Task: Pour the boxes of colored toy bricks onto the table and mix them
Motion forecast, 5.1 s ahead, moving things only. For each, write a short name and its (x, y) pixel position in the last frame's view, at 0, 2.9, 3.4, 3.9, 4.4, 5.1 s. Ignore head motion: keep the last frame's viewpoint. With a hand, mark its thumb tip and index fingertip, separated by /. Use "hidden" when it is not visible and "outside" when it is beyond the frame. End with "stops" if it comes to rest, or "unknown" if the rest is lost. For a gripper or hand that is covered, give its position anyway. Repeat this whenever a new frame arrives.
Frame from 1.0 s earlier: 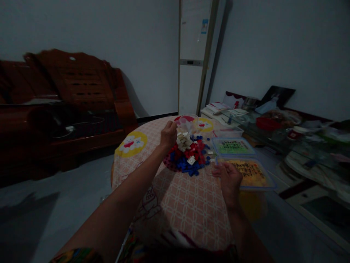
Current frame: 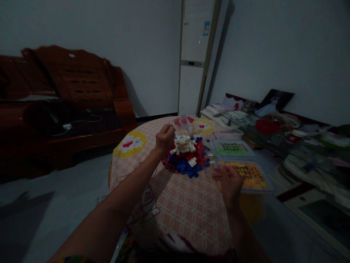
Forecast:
small clear rectangular box: (183, 131) (169, 119) (179, 119) (210, 125) (200, 124) (199, 125)
left hand: (172, 131)/(174, 135) (159, 132)/(156, 135) (167, 128)/(166, 130) (168, 131)/(168, 131) stops
right hand: (221, 166)/(219, 169) (206, 116)/(205, 117) (194, 122)/(196, 127) (221, 123)/(219, 119) (213, 125)/(211, 124) (211, 127)/(210, 128)

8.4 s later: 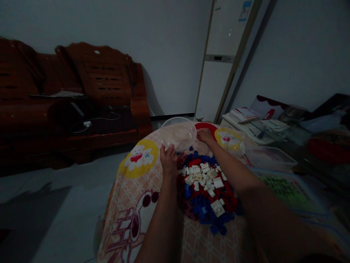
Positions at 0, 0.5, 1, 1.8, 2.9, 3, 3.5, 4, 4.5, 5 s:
round clear tub: (178, 134) (203, 137) (210, 138) stops
clear box for yellow bricks: hidden hidden hidden (305, 262) (301, 256) (300, 256) outside (277, 253) (282, 258) (279, 252)
blue-rimmed lid with writing: hidden hidden hidden (299, 248) (294, 239) (294, 238) (280, 246) (273, 239) (280, 244) (278, 241)
heap of yellow bricks: hidden hidden hidden (306, 261) (301, 257) (301, 256) outside (277, 254) (283, 259) (280, 252)
left hand: (173, 145)/(168, 142) (189, 147)/(180, 142) (189, 150)/(184, 144) (225, 162)/(221, 154) (254, 228)/(253, 211) (254, 226)/(252, 211) (242, 223)/(232, 212) (236, 219)/(229, 212) (255, 211)/(249, 211) (262, 210)/(258, 203)
right hand: (193, 134)/(193, 134) (214, 133)/(212, 139) (222, 134)/(223, 134) (329, 231)/(313, 221) outside/(346, 260) outside/(341, 261) unknown

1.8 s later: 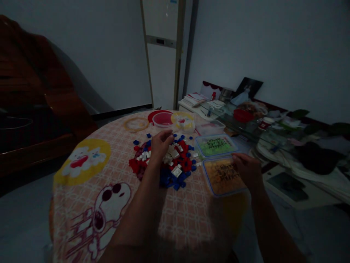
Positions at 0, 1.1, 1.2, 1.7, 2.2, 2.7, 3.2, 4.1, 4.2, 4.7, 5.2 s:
clear box for yellow bricks: (224, 178) (226, 177) (226, 177) (219, 185) (217, 183) (220, 184) (220, 183) (222, 189) (222, 189) (224, 189) (228, 197)
blue-rimmed lid with writing: (225, 174) (228, 175) (228, 175) (221, 183) (219, 181) (221, 182) (221, 181) (224, 187) (225, 187) (226, 187) (230, 181)
heap of yellow bricks: (224, 177) (227, 177) (226, 177) (220, 186) (217, 184) (220, 185) (220, 183) (223, 189) (224, 189) (224, 189) (228, 196)
left hand: (175, 137)/(172, 133) (203, 176)/(202, 167) (203, 175)/(202, 167) (195, 176)/(189, 173) (192, 176)/(187, 174) (202, 164)/(200, 167) (208, 163)/(206, 161) (207, 157)/(204, 157) (207, 157)/(204, 158) (206, 158)/(204, 159) (206, 155)/(205, 161)
right hand: (234, 157)/(230, 156) (252, 174)/(247, 171) (252, 174)/(246, 172) unknown

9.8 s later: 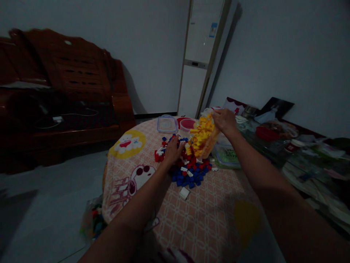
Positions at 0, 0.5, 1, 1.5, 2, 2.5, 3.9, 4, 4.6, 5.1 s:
clear box for yellow bricks: (205, 134) (203, 131) (203, 128) (210, 125) (237, 150) (249, 191) (249, 197) stops
clear box for green bricks: (227, 158) (227, 158) (227, 158) (227, 158) (227, 158) (227, 158) (235, 156) (235, 156) (227, 161) (210, 174)
blue-rimmed lid with writing: (228, 154) (228, 154) (228, 154) (228, 154) (228, 154) (228, 154) (235, 152) (235, 152) (227, 156) (210, 169)
heap of red and blue bricks: (185, 165) (185, 168) (186, 168) (186, 169) (186, 171) (189, 173) (185, 187) stops
heap of yellow bricks: (201, 137) (193, 148) (196, 150) (192, 150) (189, 151) (194, 152) (195, 150) (195, 150) (187, 161) (187, 161)
heap of green bricks: (227, 156) (227, 156) (227, 156) (227, 156) (227, 156) (227, 156) (235, 154) (235, 154) (228, 161) (211, 175)
left hand: (183, 143)/(179, 136) (180, 140)/(181, 138) (191, 147)/(189, 140) (189, 151)/(186, 148) (188, 154)/(187, 152) (191, 155)/(191, 152) (188, 154)/(190, 150) (188, 153)/(190, 150) (200, 153)/(196, 153) (183, 160)/(178, 162)
right hand: (213, 113)/(211, 116) (202, 112)/(203, 111) (199, 115)/(199, 110) (207, 116)/(206, 108) (265, 139)/(260, 138) (272, 192)/(269, 191) unknown

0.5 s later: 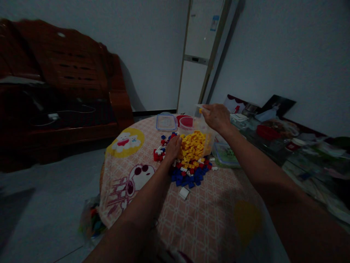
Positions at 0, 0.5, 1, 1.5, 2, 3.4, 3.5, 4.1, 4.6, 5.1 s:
clear box for yellow bricks: (203, 130) (204, 127) (211, 124) (240, 151) (251, 192) (252, 200) stops
clear box for green bricks: (226, 156) (226, 156) (226, 156) (226, 156) (226, 156) (236, 155) (236, 155) (228, 161) (211, 174) (206, 193)
blue-rimmed lid with writing: (227, 153) (227, 153) (227, 153) (227, 153) (227, 153) (236, 151) (236, 151) (228, 156) (211, 169) (206, 188)
heap of red and blue bricks: (185, 168) (185, 168) (186, 169) (186, 171) (189, 174) (186, 189) stops
heap of yellow bricks: (194, 148) (196, 150) (192, 150) (189, 151) (194, 152) (196, 150) (196, 150) (188, 165) stops
heap of green bricks: (226, 155) (226, 155) (226, 155) (226, 155) (226, 155) (236, 154) (236, 154) (229, 161) (211, 175) (208, 195)
left hand: (180, 139)/(180, 136) (191, 146)/(189, 139) (189, 149)/(186, 146) (188, 153)/(187, 151) (191, 154)/(191, 151) (188, 152)/(190, 149) (188, 152)/(190, 148) (201, 152)/(196, 152) (183, 160)/(177, 161) (183, 162)/(182, 168)
right hand: (202, 110)/(203, 108) (200, 113)/(200, 108) (208, 114)/(207, 105) (268, 138)/(263, 137) (273, 192)/(269, 191) unknown

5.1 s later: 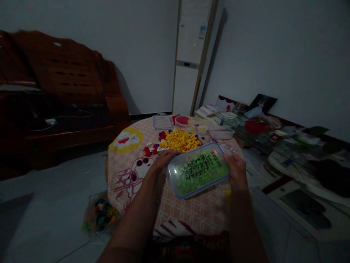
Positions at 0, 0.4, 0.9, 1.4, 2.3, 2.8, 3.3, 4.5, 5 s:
clear box for green bricks: (199, 173) (199, 175) (201, 167) (202, 152) (199, 152) (202, 154) (199, 156) (216, 134) (202, 127)
blue-rimmed lid with writing: (199, 169) (199, 171) (202, 162) (203, 147) (200, 147) (203, 150) (200, 151) (156, 137) (160, 140)
heap of green bricks: (200, 173) (199, 174) (201, 166) (202, 151) (199, 150) (202, 154) (199, 156) (214, 133) (198, 131)
left hand: (178, 150)/(178, 157) (187, 158)/(182, 159) (170, 142)/(166, 137) (184, 152)/(181, 149) (185, 151)/(177, 154) (176, 142)/(173, 142) (176, 141)/(173, 141) (137, 144)/(137, 146) (139, 149)/(138, 150)

